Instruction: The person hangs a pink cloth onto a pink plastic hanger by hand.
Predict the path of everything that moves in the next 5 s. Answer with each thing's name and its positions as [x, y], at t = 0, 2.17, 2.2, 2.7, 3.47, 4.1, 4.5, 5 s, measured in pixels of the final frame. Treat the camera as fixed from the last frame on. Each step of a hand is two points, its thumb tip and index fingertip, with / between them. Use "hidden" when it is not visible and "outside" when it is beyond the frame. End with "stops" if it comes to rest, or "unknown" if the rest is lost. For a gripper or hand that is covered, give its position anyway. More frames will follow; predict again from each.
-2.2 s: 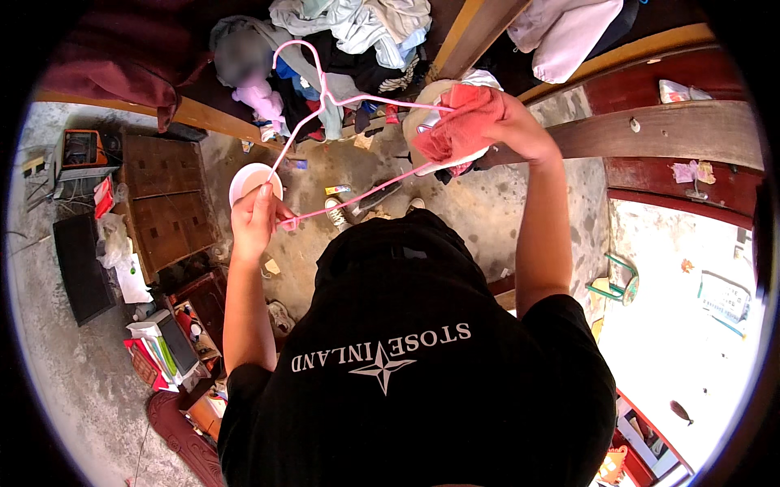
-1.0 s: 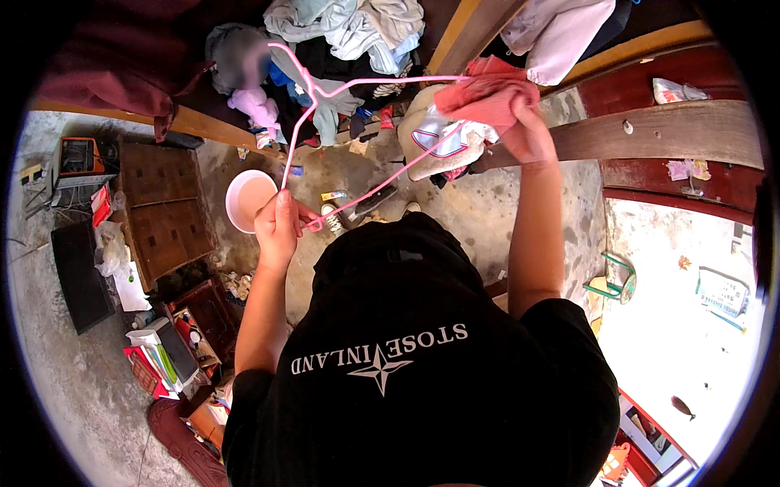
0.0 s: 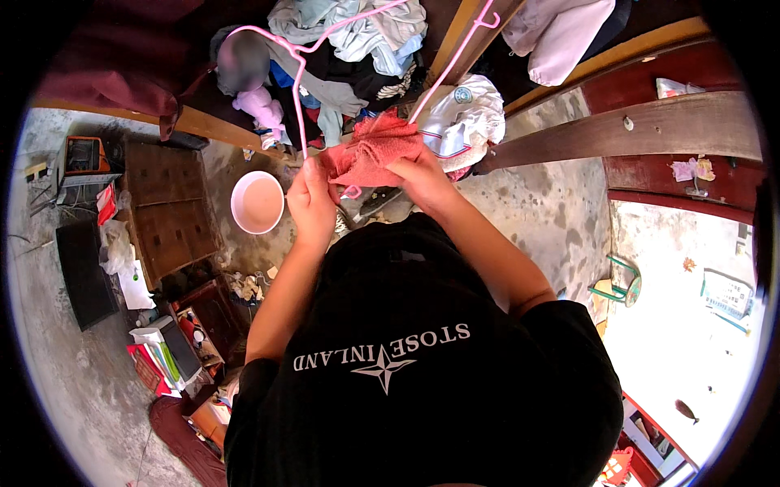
pink plastic hanger: [372, 67] [259, 121] [260, 121] [280, 119] [319, 71] [316, 79] [331, 51] [328, 62]
coral pink cloth: [372, 151] [416, 165] [415, 161] [409, 132] [373, 124] [457, 71] [373, 113] [375, 112]
left hand: [310, 161]/[333, 181] [230, 160]/[242, 166] [232, 160]/[244, 166] [265, 163]/[274, 171] [344, 150]/[357, 161] [328, 157]/[339, 172] [344, 131]/[354, 149] [340, 141]/[351, 155]
right hand: [384, 159]/[374, 136] [429, 174]/[413, 150] [431, 170]/[413, 147] [422, 131]/[410, 112] [380, 118]/[368, 99] [470, 59]/[462, 45] [369, 107]/[361, 89] [369, 112]/[359, 96]

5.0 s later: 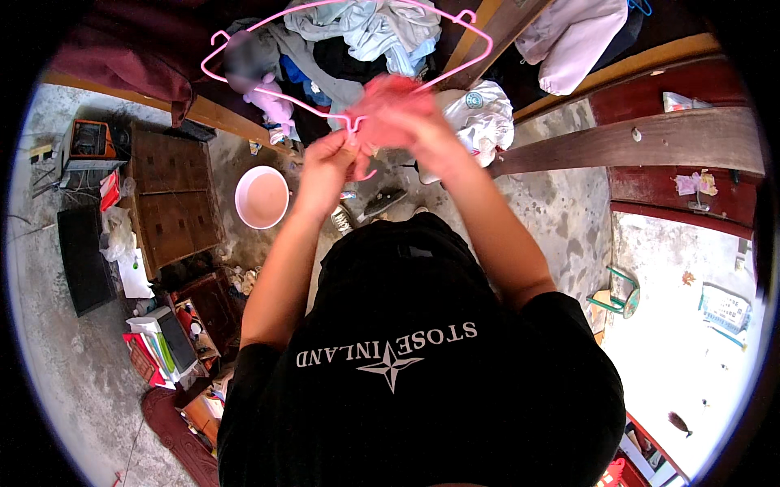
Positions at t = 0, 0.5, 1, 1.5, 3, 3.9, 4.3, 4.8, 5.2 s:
pink plastic hanger: [349, 58] [316, 61] [425, 69] [406, 51] [358, 82] [358, 88] [374, 164] [438, 125] [359, 115]
coral pink cloth: [392, 111] [442, 130] [402, 115] [421, 105] [472, 99] [474, 102] [456, 103] [400, 133] [451, 99]
left hand: [355, 137]/[365, 152] [329, 128]/[351, 135] [370, 140]/[364, 124] [380, 145]/[361, 126] [368, 177]/[366, 193] [368, 180]/[366, 192] [372, 171]/[373, 175] [374, 153]/[373, 148] [372, 166]/[372, 176]
right hand: [387, 110]/[377, 94] [448, 130]/[441, 109] [398, 123]/[394, 101] [422, 113]/[416, 81] [481, 83]/[473, 77] [480, 86]/[477, 77] [468, 85]/[465, 80] [393, 120]/[390, 120] [458, 78]/[451, 77]

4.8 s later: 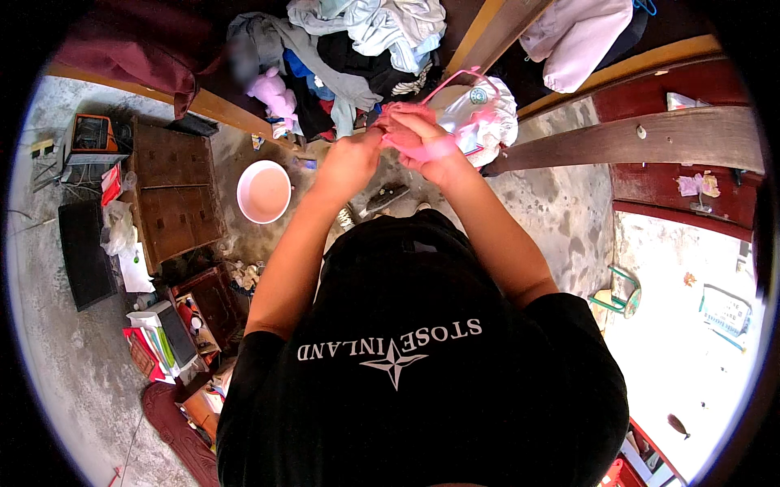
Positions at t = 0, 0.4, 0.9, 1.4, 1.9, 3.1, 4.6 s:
pink plastic hanger: [441, 119] [363, 108] [394, 94] [425, 101] [404, 64] [393, 93] [383, 90]
coral pink cloth: [403, 127] [454, 94] [417, 115] [400, 126] [407, 122] [400, 128] [394, 111]
left hand: [377, 147]/[376, 142] [375, 160]/[375, 170] [389, 147]/[384, 157] [388, 146]/[381, 154] [379, 148]/[379, 158] [354, 131]/[369, 130] [349, 139]/[352, 151]
right hand: [397, 114]/[393, 114] [462, 72]/[455, 72] [418, 95]/[406, 99] [389, 116]/[379, 112] [403, 139]/[407, 101] [394, 132]/[397, 107] [384, 107]/[386, 92]

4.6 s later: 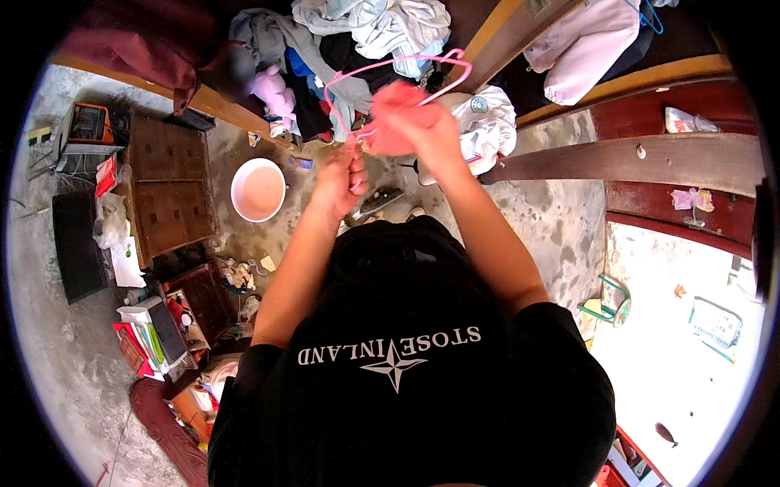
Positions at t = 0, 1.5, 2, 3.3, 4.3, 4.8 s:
pink plastic hanger: [390, 95] [320, 114] [367, 180] [368, 112] [360, 115] [379, 168]
coral pink cloth: [400, 118] [492, 130] [462, 120] [346, 167] [357, 144] [391, 79]
left hand: [351, 142]/[353, 155] [333, 159]/[326, 171] [357, 181]/[350, 181] [314, 150]/[304, 136] [364, 148]/[366, 145] [373, 140]/[376, 139]
right hand: [391, 113]/[393, 98] [505, 112]/[486, 109] [488, 103]/[449, 100] [339, 155]/[322, 146] [357, 118]/[336, 124] [414, 50]/[392, 55]

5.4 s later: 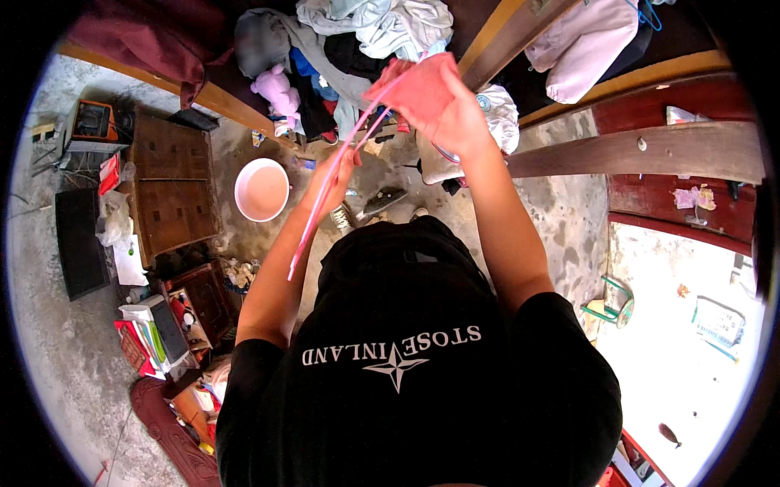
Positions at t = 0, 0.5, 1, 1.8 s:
pink plastic hanger: [351, 152] [366, 110] [367, 111] [380, 122]
coral pink cloth: [417, 93] [356, 132] [339, 148] [385, 129]
left hand: [351, 155]/[355, 164] [378, 149]/[376, 154] [353, 143]/[334, 134] [352, 173]/[341, 177]
right hand: [449, 66]/[419, 66] [391, 99]/[351, 100] [334, 163]/[324, 136] [388, 151]/[378, 117]

